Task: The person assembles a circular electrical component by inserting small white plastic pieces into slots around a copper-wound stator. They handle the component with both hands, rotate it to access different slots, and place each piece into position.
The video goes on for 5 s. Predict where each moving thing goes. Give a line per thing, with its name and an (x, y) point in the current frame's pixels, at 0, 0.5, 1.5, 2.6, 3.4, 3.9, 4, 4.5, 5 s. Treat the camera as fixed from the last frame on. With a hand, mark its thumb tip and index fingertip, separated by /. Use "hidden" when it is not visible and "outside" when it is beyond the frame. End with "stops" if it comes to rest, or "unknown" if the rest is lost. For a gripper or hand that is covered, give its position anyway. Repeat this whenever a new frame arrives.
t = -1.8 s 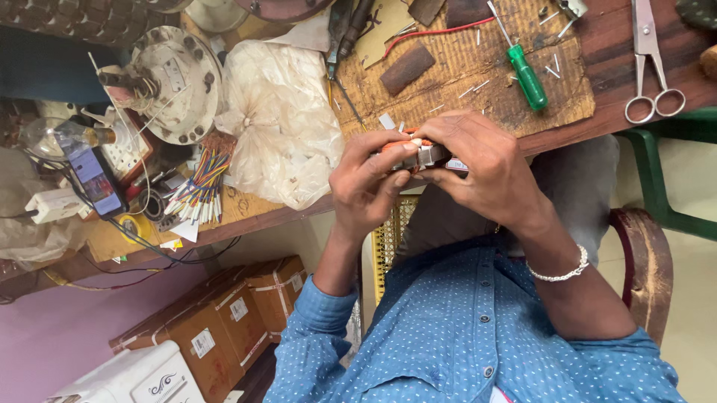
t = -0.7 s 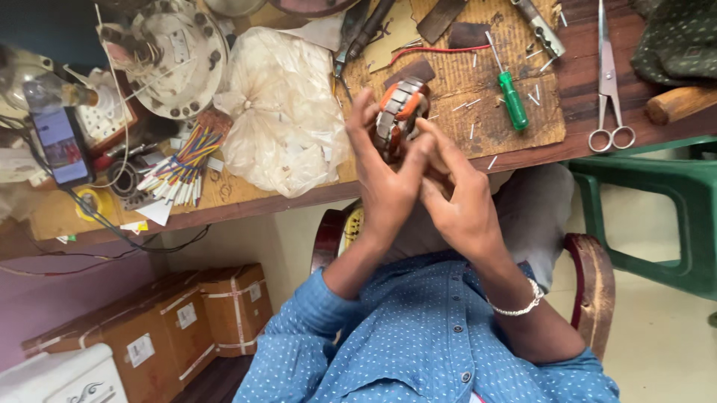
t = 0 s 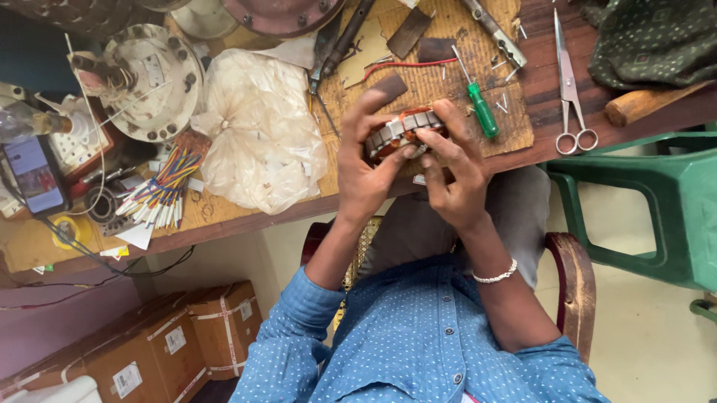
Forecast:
copper-wound stator: (404, 132) (423, 147) (420, 119) (423, 131) stops
steel scissors: (568, 85) (568, 85) (568, 85) (568, 85) (576, 108) (466, 228) (462, 232) (455, 235) (454, 232)
small white plastic piece: hidden hidden hidden (290, 150) (404, 215) (457, 205) (451, 204) (444, 208) (440, 206)
left hand: (414, 145)/(377, 87) (414, 154)/(421, 115) (421, 146)/(412, 87) (278, 151)/(266, 134) (394, 216)/(396, 206) (448, 201)/(450, 192) (447, 197)/(448, 192) (438, 199)/(439, 195) (436, 197)/(438, 195)
right hand: (428, 151)/(423, 129) (438, 140)/(438, 147) unknown

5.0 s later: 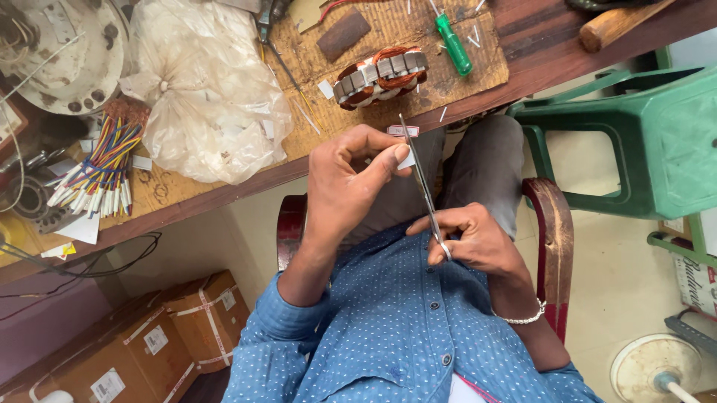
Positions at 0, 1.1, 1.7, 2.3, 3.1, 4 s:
steel scissors: (425, 188) (549, 12) stops
small white plastic piece: (406, 159) (404, 162) (410, 171) (393, 164) (412, 182) (393, 198)
left hand: (401, 148)/(402, 147) (392, 167)/(393, 157) (404, 177)/(405, 172) (392, 167)/(385, 162) (407, 188)/(404, 180) (386, 199)/(386, 190)
right hand: (426, 253)/(413, 229) (405, 161)/(407, 145) (421, 172)/(417, 167) (396, 163)/(401, 156) (420, 176)/(422, 170) (403, 200)/(405, 190)

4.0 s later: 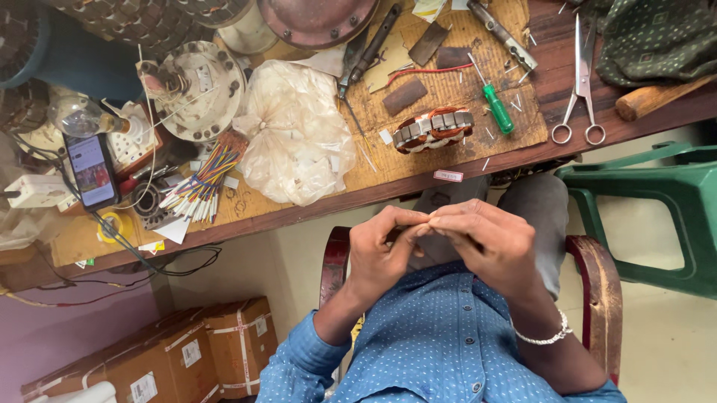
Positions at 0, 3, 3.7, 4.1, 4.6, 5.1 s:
small white plastic piece: (429, 224) hidden (456, 240) (437, 209) (429, 158) (435, 123)
left hand: (423, 226)/(423, 218) outside (444, 248)/(446, 228) (431, 212)/(433, 198) (413, 167)/(421, 148) (423, 149)/(414, 89)
right hand: (438, 226)/(440, 217) (555, 210)/(548, 207) (464, 239)/(468, 233) (446, 206)/(448, 207) (439, 159)/(440, 156) (439, 120)/(446, 114)

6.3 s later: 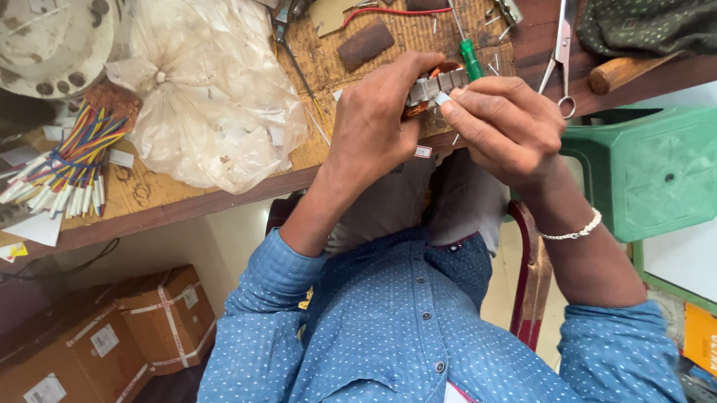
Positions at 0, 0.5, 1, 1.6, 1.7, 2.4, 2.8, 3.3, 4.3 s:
copper-wound stator: (428, 91) (433, 88) (427, 88) (428, 81) (425, 81) (426, 87) (415, 99) (415, 102) (414, 109)
small white plastic piece: (443, 98) (443, 95) (437, 96) (432, 95) (432, 94) (429, 98) (420, 114) stops
left hand: (413, 104)/(436, 58) (423, 101)/(441, 55) (425, 104)/(442, 56) (426, 100)/(434, 55) (433, 107)/(435, 59) (417, 104)/(431, 63) (415, 123)/(433, 70) (430, 126)/(415, 68) (429, 132)/(421, 80)
right hand: (461, 113)/(448, 99) (457, 115)/(444, 96) (455, 111)/(438, 101) (449, 126)/(437, 99) (449, 125)/(435, 97) (439, 116)/(428, 101) (424, 123)/(448, 85) (433, 127)/(441, 61) (438, 128)/(440, 64)

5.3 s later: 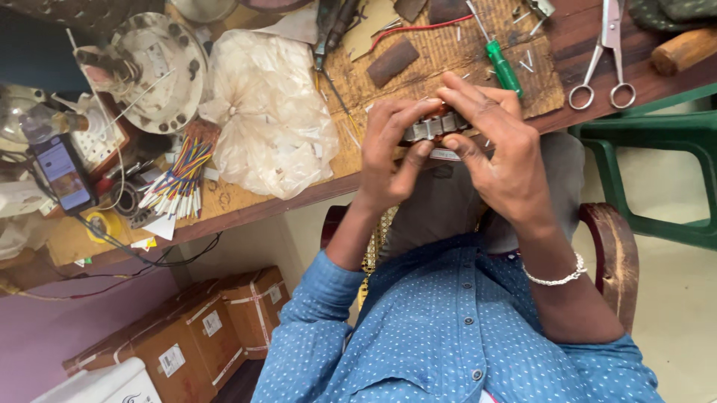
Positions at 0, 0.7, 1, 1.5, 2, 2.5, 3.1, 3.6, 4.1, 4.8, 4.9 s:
copper-wound stator: (432, 125) (426, 120) (425, 122) (429, 110) (426, 112) (426, 119) (421, 120) (411, 120) (416, 133) (410, 118) (411, 123)
left hand: (432, 141)/(429, 102) (430, 153)/(390, 84) (403, 154)/(368, 94) (407, 157)/(381, 102) (404, 147)/(375, 92) (416, 155)/(388, 104) (405, 142)/(396, 100) (405, 148)/(391, 97) (397, 154)/(393, 118) (401, 140)/(381, 93) (394, 147)/(377, 103)
right hand: (436, 144)/(444, 87) (441, 143)/(447, 90) (443, 136)/(449, 83) (443, 132)/(456, 82) (442, 117)/(447, 73) (442, 131)/(443, 79) (422, 144)/(430, 93) (407, 148)/(414, 85) (407, 159)/(416, 112) (421, 126)/(430, 91) (430, 132)/(427, 102)

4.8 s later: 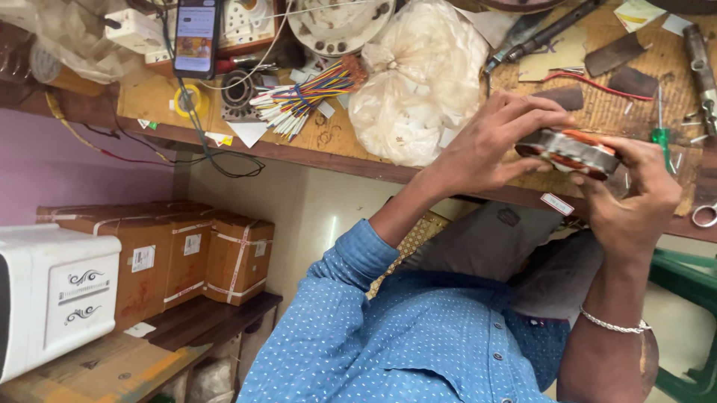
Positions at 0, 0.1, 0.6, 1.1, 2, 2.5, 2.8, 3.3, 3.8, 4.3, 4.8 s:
copper-wound stator: (568, 152) (569, 158) (574, 155) (581, 158) (636, 160) (611, 154) (594, 151) (581, 167) (582, 170) (584, 165) (586, 159)
left hand: (544, 167)/(568, 116) (538, 170)/(563, 123) (186, 25)/outside unknown
right hand: (568, 165)/(602, 139) (570, 175)/(595, 146) (573, 174)/(602, 147) (577, 177)/(612, 154) (604, 175)/(665, 122) (606, 181)/(648, 135) (599, 184)/(627, 130) (573, 195)/(602, 142) (578, 195)/(605, 144) (575, 186)/(607, 139) (590, 193)/(607, 137)

